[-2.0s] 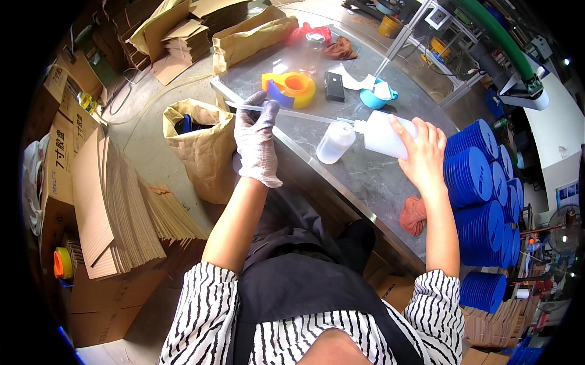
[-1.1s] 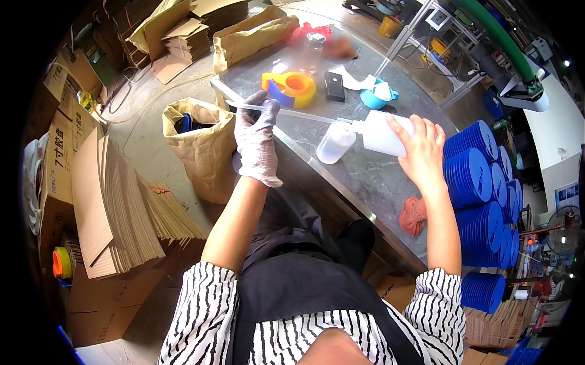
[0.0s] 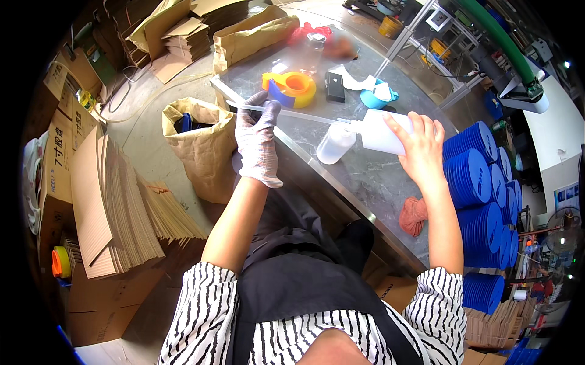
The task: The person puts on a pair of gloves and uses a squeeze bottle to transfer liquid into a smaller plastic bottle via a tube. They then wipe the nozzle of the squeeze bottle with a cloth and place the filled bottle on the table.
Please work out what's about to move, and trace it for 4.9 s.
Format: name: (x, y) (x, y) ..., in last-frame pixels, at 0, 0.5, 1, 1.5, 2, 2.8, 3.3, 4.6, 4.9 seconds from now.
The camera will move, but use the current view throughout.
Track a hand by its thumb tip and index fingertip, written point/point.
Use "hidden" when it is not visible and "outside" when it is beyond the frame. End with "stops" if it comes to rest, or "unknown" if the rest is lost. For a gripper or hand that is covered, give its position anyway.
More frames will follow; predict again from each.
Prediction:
large white squeeze bottle: (390, 132) (391, 130) (392, 128) (394, 124) (393, 118) (390, 109) (393, 130) (390, 161) (390, 161)
nozzle cap with long clear tube: (275, 111) (275, 112) (274, 112) (274, 112) (275, 113) (275, 114) (278, 114) (298, 107) (309, 104)
left hand: (275, 104)/(265, 95) (275, 105)/(265, 95) (274, 105)/(264, 96) (274, 105)/(265, 95) (275, 105)/(266, 95) (276, 106)/(266, 97) (278, 106)/(266, 95) (292, 97)/(281, 78) (304, 97)/(292, 74)
right hand: (407, 150)/(387, 115) (410, 147)/(386, 113) (411, 142)/(383, 111) (411, 131)/(378, 108) (408, 120)/(370, 106) (398, 115)/(363, 105) (408, 146)/(392, 112) (374, 201)/(401, 191) (402, 209)/(425, 210)

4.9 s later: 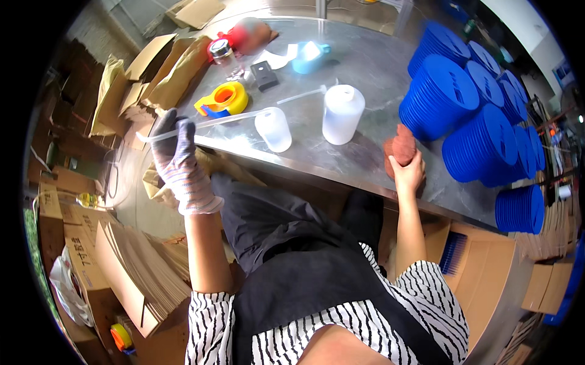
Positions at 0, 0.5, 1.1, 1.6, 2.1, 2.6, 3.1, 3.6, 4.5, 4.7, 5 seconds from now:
nozzle cap with long clear tube: (198, 126) (190, 127) (164, 149) (150, 173) (150, 174) (152, 174) (151, 174) (152, 170) (151, 175) (144, 183) (146, 181)
reddish-brown cloth pad: (401, 151) (323, 101) (264, 95) (272, 95) (280, 84) (267, 92) (271, 89) (306, 74) (274, 93) (269, 101) (270, 101)
left hand: (187, 125)/(171, 113) (191, 123)/(171, 111) (166, 147)/(141, 139) (155, 165)/(137, 162) (155, 165)/(143, 161) (156, 166)/(145, 160) (161, 165)/(141, 162) (164, 161)/(143, 157) (158, 165)/(139, 162) (149, 173)/(130, 171) (150, 171)/(131, 170)
right hand: (389, 157)/(414, 146) (314, 117)/(323, 92) (268, 108)/(274, 83) (278, 107)/(273, 77) (283, 101)/(278, 68) (271, 104)/(271, 79) (275, 101)/(275, 73) (299, 67)/(301, 61) (271, 103)/(274, 79) (268, 112)/(271, 86) (270, 116)/(272, 87)

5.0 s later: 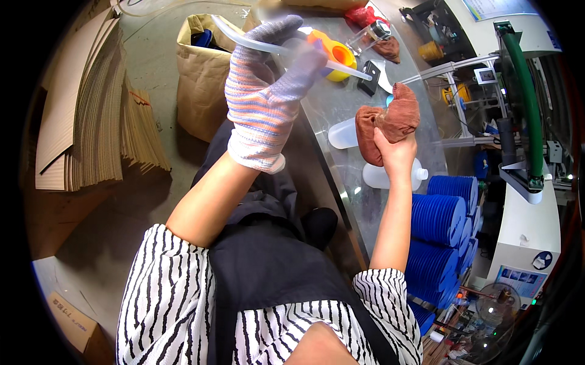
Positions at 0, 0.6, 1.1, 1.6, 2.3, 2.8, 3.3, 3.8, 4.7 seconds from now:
nozzle cap with long clear tube: (293, 54) (300, 57) (327, 82) (363, 103) (375, 86) (408, 82) (391, 92) (395, 91) (410, 74)
reddish-brown cloth pad: (388, 122) (381, 123) (408, 145) (414, 160) (405, 235) (394, 234) (388, 230) (382, 218) (406, 144)
left hand: (318, 58)/(297, 20) (321, 60)/(299, 21) (340, 83)/(324, 48) (371, 102)/(364, 66) (387, 102)/(392, 75) (406, 102)/(418, 83) (379, 120)/(398, 102) (393, 115)/(407, 96) (419, 99)/(427, 64)
right hand: (374, 129)/(396, 114) (370, 128)/(394, 114) (417, 145)/(414, 133) (428, 165)/(426, 148) (412, 240)/(413, 228) (399, 235)/(400, 229) (386, 228)/(394, 227) (381, 222)/(392, 211) (413, 144)/(420, 137)

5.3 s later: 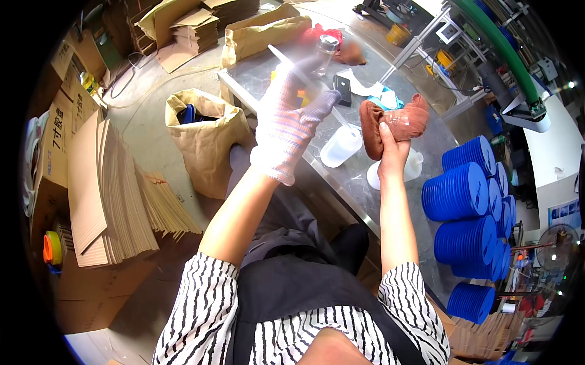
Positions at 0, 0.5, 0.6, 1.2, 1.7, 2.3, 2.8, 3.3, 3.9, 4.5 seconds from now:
nozzle cap with long clear tube: (310, 84) (305, 95) (309, 94) (337, 112) (281, 108) (244, 108) (239, 120) (269, 118) (275, 125) (277, 126)
reddish-brown cloth pad: (391, 125) (392, 123) (398, 129) (422, 130) (415, 126) (358, 119) (357, 118) (367, 120) (393, 125) (383, 121)
left hand: (340, 97)/(321, 62) (328, 99)/(306, 71) (329, 94)/(306, 67) (310, 105)/(288, 82) (244, 110)/(231, 90) (208, 114)/(195, 104) (216, 121)/(207, 113) (242, 115)/(237, 107) (240, 125)/(244, 113) (243, 124)/(246, 114)
right hand: (383, 125)/(395, 113) (386, 124)/(396, 113) (401, 128)/(402, 119) (441, 134)/(429, 112) (416, 124)/(419, 113) (354, 130)/(370, 112) (352, 128)/(370, 112) (358, 130)/(376, 111) (398, 113)/(385, 107) (382, 112)/(378, 112)

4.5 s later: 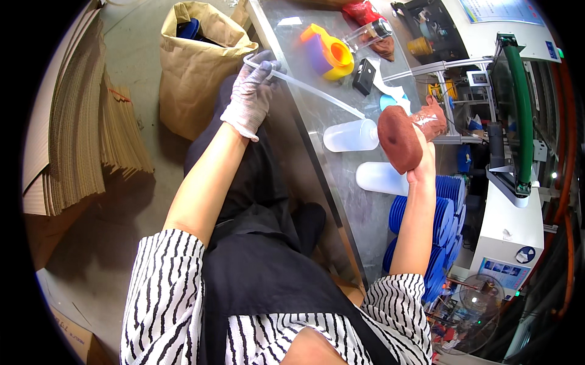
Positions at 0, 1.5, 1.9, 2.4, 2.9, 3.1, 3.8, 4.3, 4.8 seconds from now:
nozzle cap with long clear tube: (299, 84) (297, 83) (298, 82) (323, 75) (376, 76) (394, 80) (375, 113) (374, 108) (369, 105)
reddish-brown cloth pad: (408, 133) (405, 133) (410, 136) (426, 190) (387, 233) (379, 235) (372, 218) (374, 221) (374, 223)
left hand: (264, 64)/(268, 54) (261, 64)/(264, 55) (262, 62)/(265, 52) (296, 48)/(295, 34) (387, 68)/(389, 39) (405, 76)/(411, 46) (367, 128)/(391, 111) (365, 131)/(379, 109) (363, 127)/(377, 104)
right hand: (414, 125)/(405, 121) (409, 124)/(407, 117) (417, 128)/(414, 121) (438, 196)/(434, 176) (397, 237)/(398, 223) (389, 239)/(392, 228) (365, 215)/(383, 222) (362, 224)/(388, 230) (347, 218)/(376, 221)

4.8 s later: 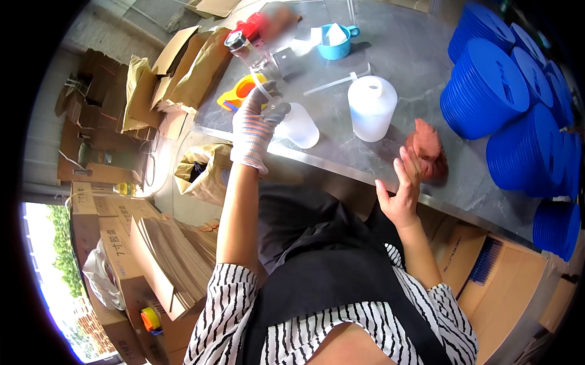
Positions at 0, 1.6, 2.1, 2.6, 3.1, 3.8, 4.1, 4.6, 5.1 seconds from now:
large white squeeze bottle: (372, 108) (372, 108) (372, 108) (372, 108) (372, 108) (372, 108) (372, 108) (350, 105) (328, 160)
nozzle cap with long clear tube: (269, 97) (234, 77) (235, 77) (236, 77) (247, 41) (310, 25) (361, 58) (331, 46) (301, 93)
left hand: (288, 110)/(276, 86) (238, 73)/(220, 38) (242, 74)/(225, 40) (243, 74)/(226, 40) (237, 29)/outside (332, 30)/outside (375, 86)/(367, 53) (352, 63)/(342, 47) (306, 106)/(321, 57)
right hand: (380, 179)/(397, 160) (380, 184)/(394, 165) (381, 185)/(395, 166) (380, 184)/(394, 165) (382, 185)/(396, 167) (385, 183)/(402, 162) (353, 142)/(392, 114) (343, 128)/(368, 83) (358, 184)/(322, 121)

